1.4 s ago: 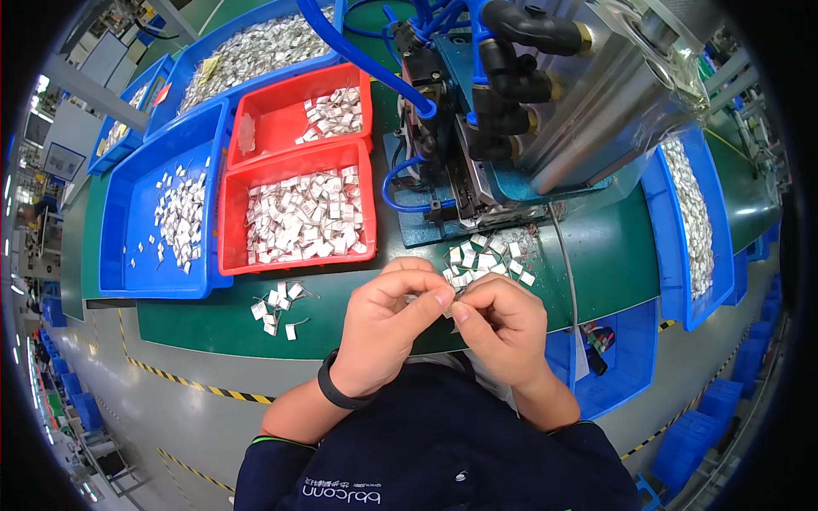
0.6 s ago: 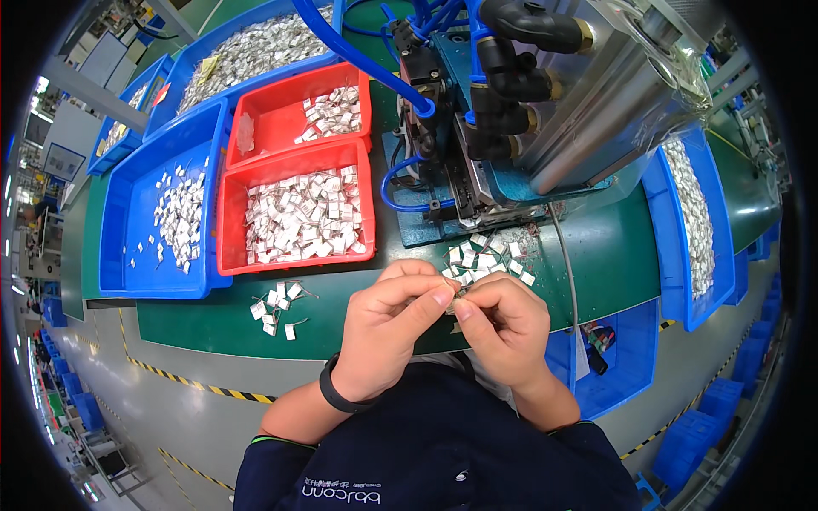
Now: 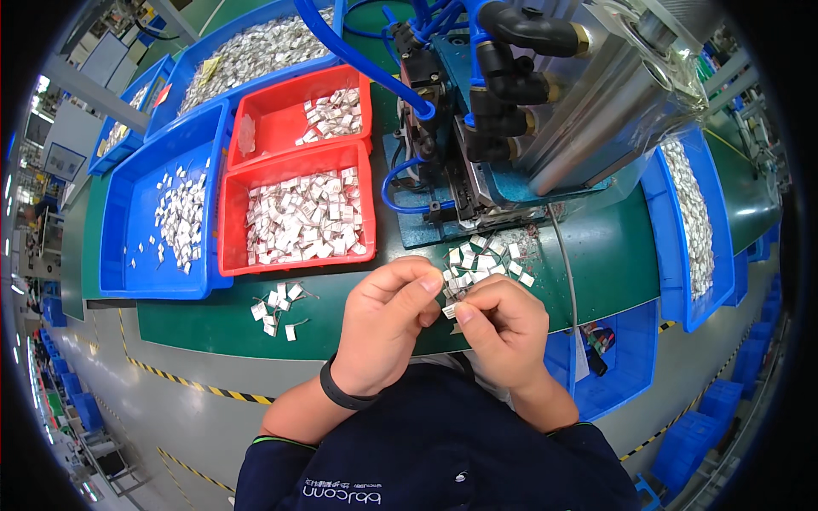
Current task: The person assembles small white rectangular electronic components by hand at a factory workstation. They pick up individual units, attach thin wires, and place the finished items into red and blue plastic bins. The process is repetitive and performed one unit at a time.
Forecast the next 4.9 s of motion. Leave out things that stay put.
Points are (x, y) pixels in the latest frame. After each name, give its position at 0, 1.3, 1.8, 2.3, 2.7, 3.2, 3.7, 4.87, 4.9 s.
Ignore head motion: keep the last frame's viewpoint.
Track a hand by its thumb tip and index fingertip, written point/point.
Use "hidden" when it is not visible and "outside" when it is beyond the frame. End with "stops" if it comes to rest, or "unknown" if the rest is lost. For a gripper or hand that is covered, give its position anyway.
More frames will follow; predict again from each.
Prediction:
small white wired component: (451, 310) (502, 238) (449, 307) (436, 317) (434, 313) (426, 319) (421, 324) (428, 320) (429, 320)
left hand: (431, 283)/(436, 277) (405, 324)/(404, 311) (430, 313)/(435, 289) (423, 299)/(436, 291) (404, 306)/(413, 304) (398, 311)/(404, 299) stops
right hand: (459, 310)/(463, 309) (510, 232)/(514, 248) (457, 305)/(467, 308) (446, 311)/(450, 318) (442, 298)/(426, 310) (418, 324)/(426, 321) (412, 327)/(422, 317) (418, 325)/(426, 320) (420, 325)/(427, 320)

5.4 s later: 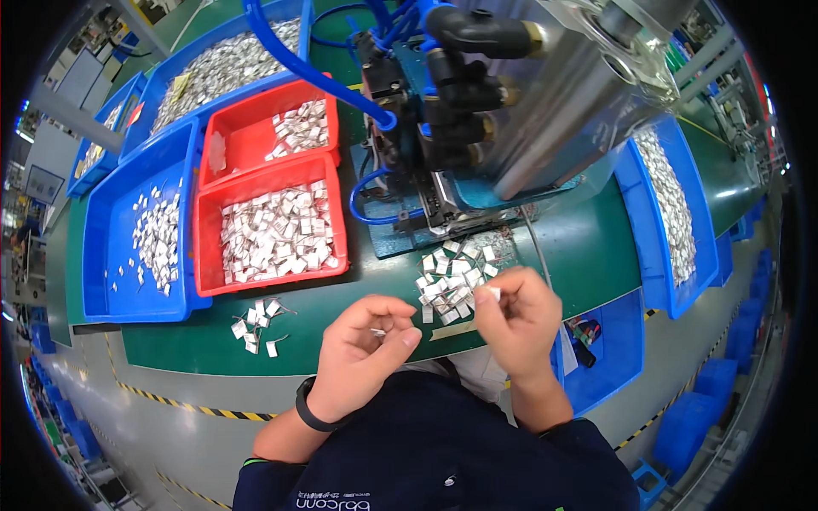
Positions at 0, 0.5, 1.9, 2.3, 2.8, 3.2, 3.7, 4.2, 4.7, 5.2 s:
small white wired component: (493, 294) (503, 250) (507, 244) (462, 300) (448, 310) (445, 313) (443, 315) (441, 317) (443, 317) (426, 326)
small white wired component: (378, 333) hidden hidden hidden hidden hidden hidden (366, 316) (336, 325) hidden
left hand: (411, 337)/(408, 316) (397, 351)/(394, 333) (397, 349)/(397, 332) (427, 307)/(437, 287) (409, 302)/(416, 289) (405, 299)/(408, 295) (402, 307)/(408, 296) (400, 307)/(403, 298) (366, 306)/(369, 301) (393, 332)/(399, 320)
right hand: (473, 294)/(484, 296) (492, 250)/(508, 250) (492, 242)/(505, 246) (445, 301)/(457, 298) (433, 313)/(441, 311) (429, 317)/(438, 313) (428, 319)/(437, 315) (425, 322)/(435, 318) (430, 322)/(432, 322) (413, 330)/(416, 333)

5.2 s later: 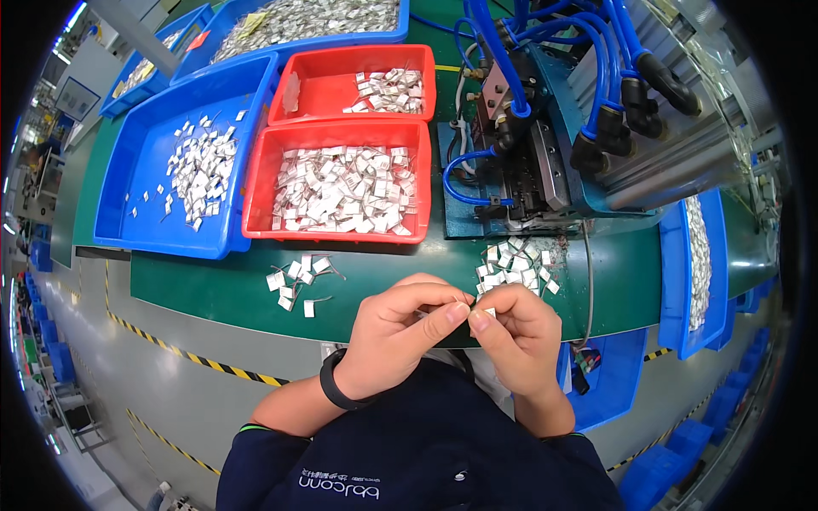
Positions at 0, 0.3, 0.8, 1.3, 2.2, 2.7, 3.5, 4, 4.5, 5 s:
small white wired component: (489, 313) (488, 314) (481, 314) (438, 327) hidden hidden hidden hidden hidden hidden
small white wired component: hidden hidden hidden hidden (336, 300) (381, 301) (401, 327) (453, 297) (491, 322) (492, 327)
left hand: (456, 313)/(463, 303) (457, 315)/(463, 305) (455, 318)/(462, 308) (393, 314)/(399, 305) (351, 304)/(344, 258) (371, 298)/(361, 266) (386, 310)/(392, 309) (442, 302)/(438, 287) (483, 299)/(494, 293) (482, 301)/(491, 302)
right hand: (476, 315)/(477, 318) (478, 319)/(476, 321) (481, 317)/(475, 328) (437, 326)/(434, 332) (380, 318)/(378, 286) (404, 301)/(397, 290) (424, 304)/(420, 303) (468, 306)/(461, 297) (503, 303)/(492, 315) (504, 316)/(489, 326)

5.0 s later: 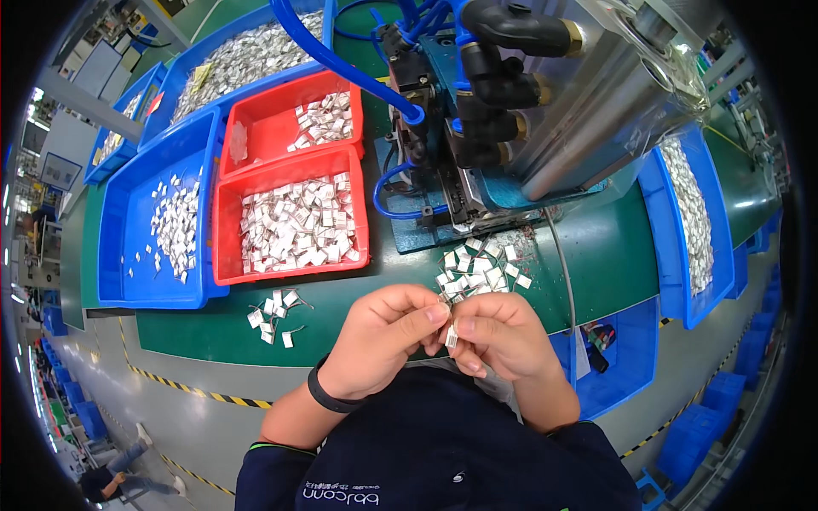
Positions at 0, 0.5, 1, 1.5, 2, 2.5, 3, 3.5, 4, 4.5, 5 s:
small white wired component: (451, 336) (450, 325) (452, 318) (454, 315) (456, 310) (460, 302) (489, 258) (489, 244) (489, 242) (459, 298) (447, 306)
left hand: (434, 313)/(446, 312) (441, 310)/(450, 297) (445, 303)/(450, 300) (448, 300)/(452, 294) (445, 294)/(451, 289) (441, 305)/(444, 289) (422, 339)/(423, 327) (423, 337)/(423, 327) (422, 335)/(422, 326) (437, 306)/(444, 288) (439, 286)/(445, 275)
right hand: (463, 323)/(451, 335) (462, 316)/(458, 321) (463, 313)/(464, 319) (466, 308)/(467, 314) (470, 307)/(470, 311) (474, 299)/(474, 302) (503, 252)/(503, 257) (504, 236)/(508, 251) (504, 233)/(510, 253) (476, 287)/(473, 294) (462, 300)/(459, 304)

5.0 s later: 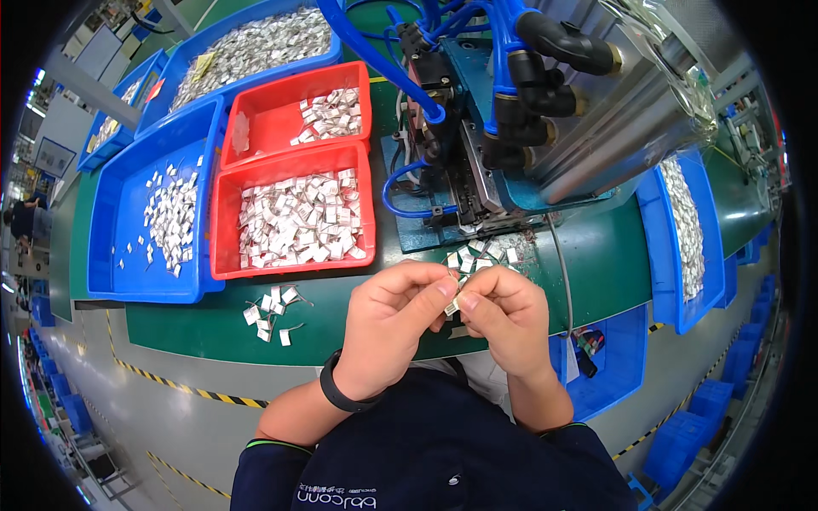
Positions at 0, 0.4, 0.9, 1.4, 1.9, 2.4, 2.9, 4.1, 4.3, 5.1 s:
small white wired component: (452, 307) (491, 266) (487, 248) (468, 271) (445, 298) (408, 323) (401, 340) (372, 354) (374, 355) (350, 366)
left hand: (446, 286)/(451, 275) (426, 322)/(428, 305) (421, 331)/(423, 320) (422, 331)/(423, 319) (436, 305)/(441, 281) (428, 321)/(431, 314) (428, 339)/(425, 331) (402, 358)/(392, 357) (401, 359)/(396, 354) (375, 368)/(371, 367)
right hand: (468, 300)/(464, 304) (503, 260)/(505, 267) (501, 241)/(506, 257) unknown

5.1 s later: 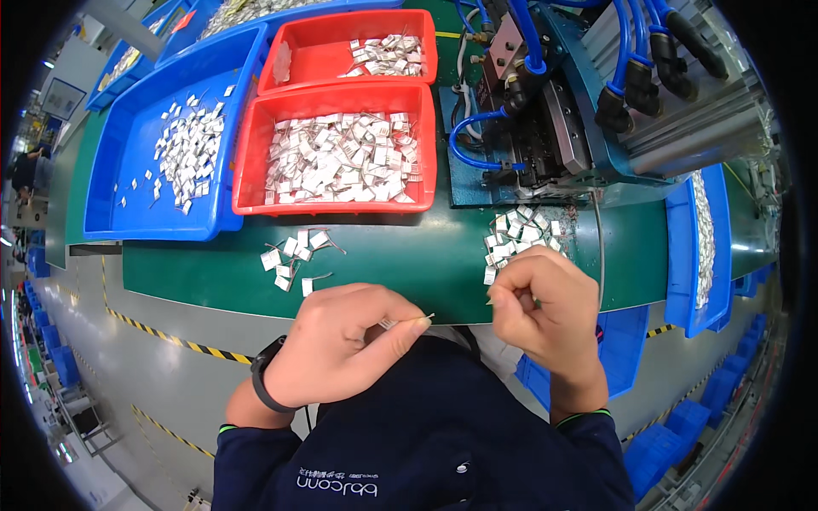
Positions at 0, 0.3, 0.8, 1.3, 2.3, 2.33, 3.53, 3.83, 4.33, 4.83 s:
small white wired component: (387, 324) (396, 320) (395, 312) (410, 311) (419, 282) (417, 282) hidden hidden hidden hidden
small white wired component: hidden hidden hidden hidden hidden hidden (331, 252) (379, 258) (397, 248) (387, 255)
left hand: (417, 329)/(411, 327) (428, 326)/(421, 321) (426, 319)/(424, 318) (406, 302)/(423, 313) (404, 285)/(419, 285) (404, 286)/(419, 285) (323, 265)/(316, 239) (324, 265)/(327, 248) (312, 249)/(313, 226) (363, 257)/(364, 248)
right hand: (494, 288)/(506, 283) (467, 296)/(469, 281) (456, 303)/(456, 288) (471, 265)/(463, 277) (436, 280)/(423, 271) (435, 279)/(422, 271) (347, 260)/(343, 235) (387, 271)/(391, 260) (400, 249)/(403, 236) (410, 249)/(409, 237)

